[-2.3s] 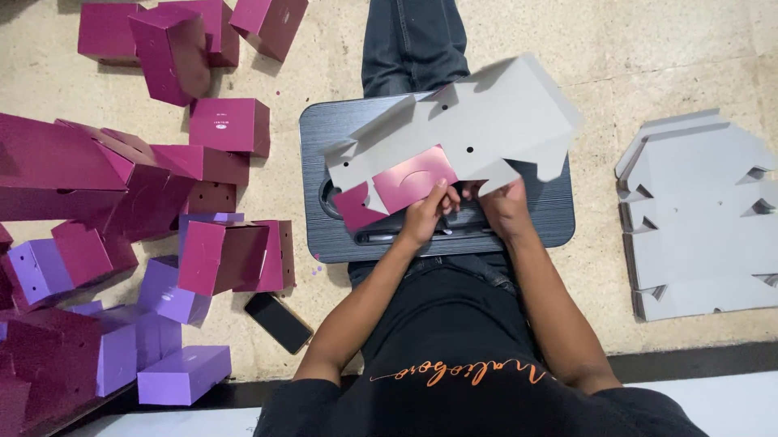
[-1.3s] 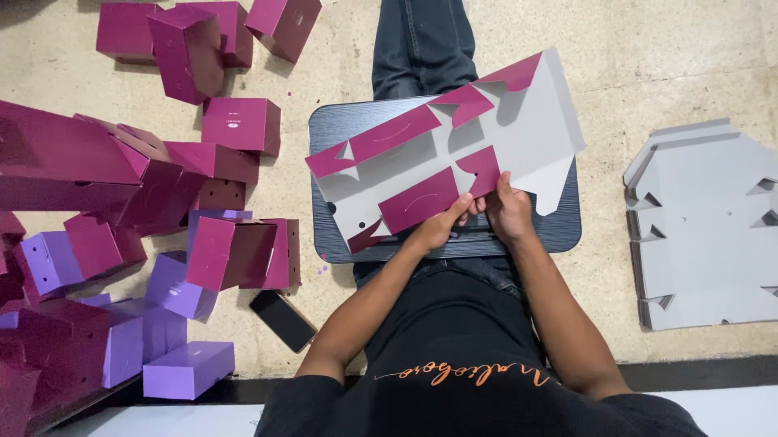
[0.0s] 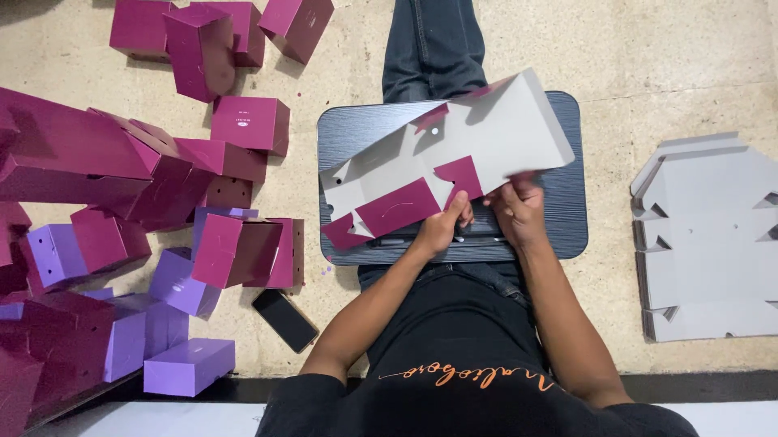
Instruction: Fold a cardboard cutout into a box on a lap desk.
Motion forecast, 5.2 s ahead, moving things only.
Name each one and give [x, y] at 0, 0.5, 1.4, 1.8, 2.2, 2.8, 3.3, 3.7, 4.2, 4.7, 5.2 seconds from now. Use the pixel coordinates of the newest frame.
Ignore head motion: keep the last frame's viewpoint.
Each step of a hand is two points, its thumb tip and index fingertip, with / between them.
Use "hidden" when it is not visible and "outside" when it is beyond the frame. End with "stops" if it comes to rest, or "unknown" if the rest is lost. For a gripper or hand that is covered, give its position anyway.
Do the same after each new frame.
magenta and grey cardboard box cutout: [447, 160] [441, 171] [439, 161] [471, 154] [464, 159] [453, 162] [458, 155] [460, 156] [457, 160] stops
left hand: [463, 193]/[467, 219] [481, 195]/[478, 223] [483, 211]/[491, 216] [505, 223]/[510, 211] [492, 207]/[507, 173] [493, 247]/[515, 209] [521, 173]/[550, 142] [500, 155]/[514, 130] [495, 149]/[510, 130] stops
right hand: [499, 184]/[499, 175] [490, 193]/[481, 210] [537, 153]/[524, 171] [581, 114]/[586, 137] [565, 117]/[564, 130] [552, 117]/[555, 126] [552, 120]/[555, 128] [546, 125]/[574, 106] [544, 141]/[545, 127] [500, 155]/[544, 128] [506, 152]/[543, 120]

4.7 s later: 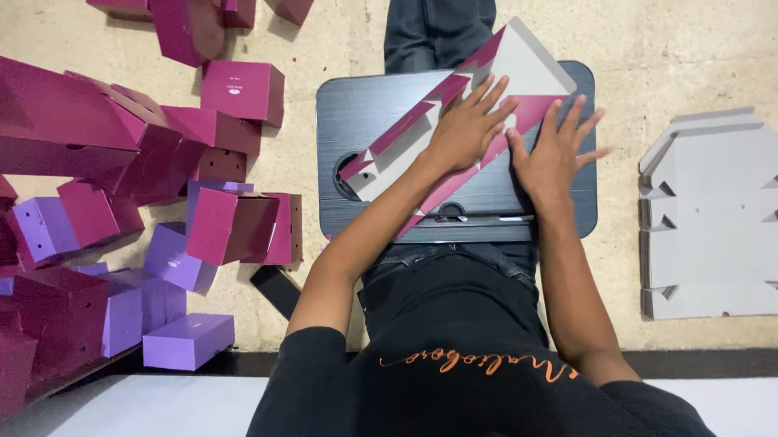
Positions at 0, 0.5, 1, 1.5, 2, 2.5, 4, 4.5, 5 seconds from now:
magenta and grey cardboard box cutout: [457, 129] [459, 135] [461, 132] [459, 131] [459, 130] [468, 118] [426, 156] [432, 139] [442, 113]
left hand: [502, 126]/[517, 99] [503, 125]/[517, 99] [502, 124]/[519, 96] [504, 121]/[520, 94] [507, 111]/[524, 87] [514, 98]/[529, 73] [494, 188]/[498, 170] [505, 182]/[531, 140] [532, 185]/[531, 141]
right hand: [510, 131]/[557, 101] [516, 127]/[557, 92] [485, 174]/[506, 140] [457, 204]/[478, 171] [443, 223]/[460, 185] [412, 256]/[421, 215] [500, 191]/[490, 154] [546, 179]/[558, 149] [532, 176]/[547, 150]

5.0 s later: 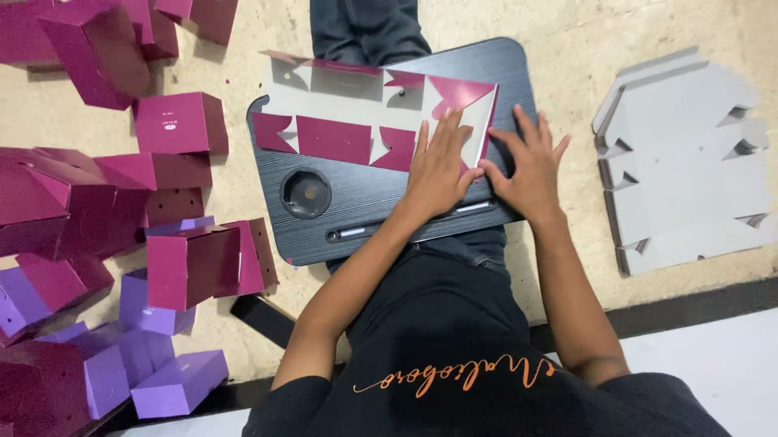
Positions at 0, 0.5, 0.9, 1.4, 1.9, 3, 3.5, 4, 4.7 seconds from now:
magenta and grey cardboard box cutout: [377, 115] [374, 115] [372, 112] [376, 115] [374, 120] [401, 111] [414, 114] [416, 115] [400, 107]
left hand: [482, 172]/[471, 128] [483, 175]/[473, 127] [483, 173]/[474, 128] [483, 171]/[475, 127] [478, 188]/[488, 160] [350, 167]/[328, 151] [362, 163]/[365, 165] [378, 170]/[383, 168] [379, 170]/[384, 168]
right hand: [480, 163]/[489, 134] [482, 135]/[496, 137] [490, 86]/[509, 98] [486, 91]/[506, 97] [486, 149]/[490, 109] [433, 154]/[431, 144] [458, 144]/[453, 150] [443, 153]/[436, 148] [428, 161]/[404, 158]

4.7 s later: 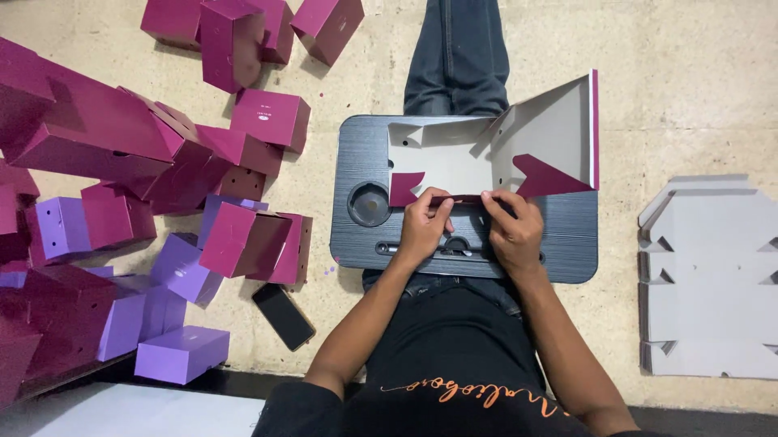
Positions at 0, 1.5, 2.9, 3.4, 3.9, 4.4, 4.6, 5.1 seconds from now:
magenta and grey cardboard box cutout: [486, 152] [486, 151] [496, 169] [496, 181] [497, 186] [472, 149] [481, 153] [475, 145]
left hand: [449, 200]/[453, 200] [446, 202]/[447, 197] [410, 199]/[410, 193] [446, 204]/[435, 188] [467, 226]/[478, 198] [495, 245]/[500, 196] [508, 256]/[507, 208] [478, 237]/[495, 208]
right hand: [498, 203]/[479, 195] [490, 200]/[477, 190] [525, 179]/[521, 166] [509, 195]/[500, 186] [498, 196]/[491, 191] [507, 174]/[501, 165] [510, 179]/[515, 149] [545, 136]/[542, 125]

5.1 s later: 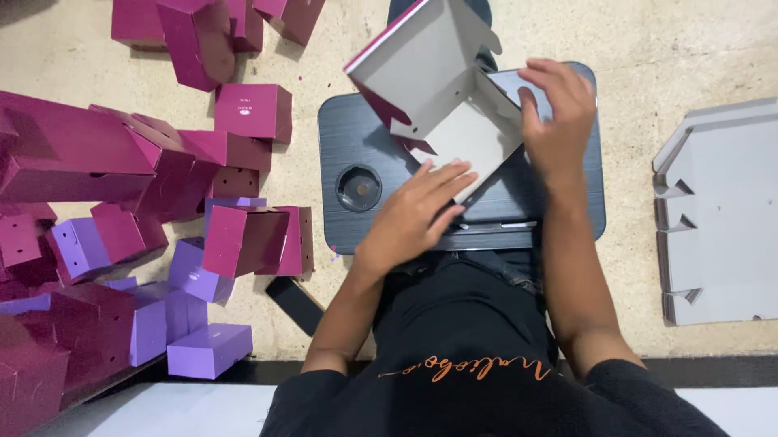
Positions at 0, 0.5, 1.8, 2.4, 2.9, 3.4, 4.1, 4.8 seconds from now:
magenta and grey cardboard box cutout: [447, 109] [449, 98] [437, 129] [422, 153] [441, 177] [445, 171] [452, 153] [454, 155]
left hand: [463, 208]/[475, 175] [423, 173]/[449, 153] [448, 184]/[444, 180] [455, 210]/[446, 206] [431, 201]/[434, 158] [453, 193]/[447, 146] [450, 193]/[453, 154] [460, 215]/[464, 178]
right hand: [524, 87]/[519, 75] [457, 193]/[461, 169] [481, 175]/[482, 163] [461, 204]/[462, 189] [488, 193]/[500, 197] [481, 197]/[491, 200] [474, 201]/[481, 202] [467, 205]/[474, 205]

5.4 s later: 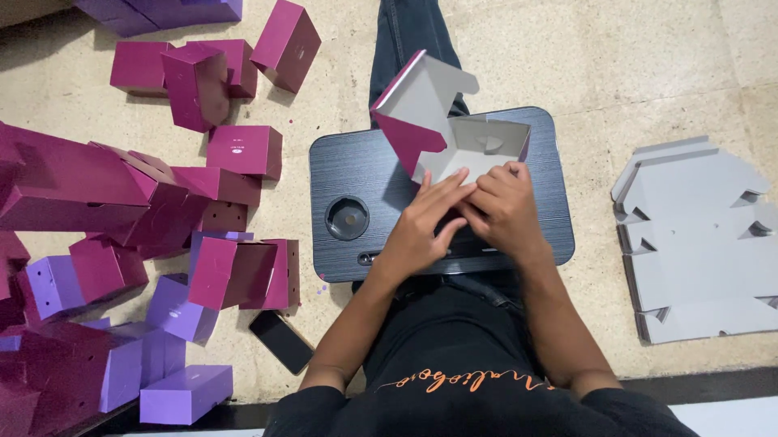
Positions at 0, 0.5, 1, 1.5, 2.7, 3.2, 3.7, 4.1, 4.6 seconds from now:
magenta and grey cardboard box cutout: [456, 140] [458, 140] [452, 138] [442, 139] [440, 143] [442, 164] [444, 172] stops
left hand: [469, 219]/[476, 184] [462, 218]/[465, 186] [453, 202]/[456, 185] [418, 183]/[416, 162] [393, 128]/[388, 95] [394, 155]/[386, 109] [395, 171]/[392, 125] stops
right hand: [458, 194]/[466, 200] [471, 188]/[466, 190] [488, 174]/[501, 146] [472, 201]/[479, 168] [498, 103]/[494, 89] [497, 129]/[495, 105] [503, 140]/[501, 124] [499, 145]/[498, 128] [498, 145]/[496, 128]

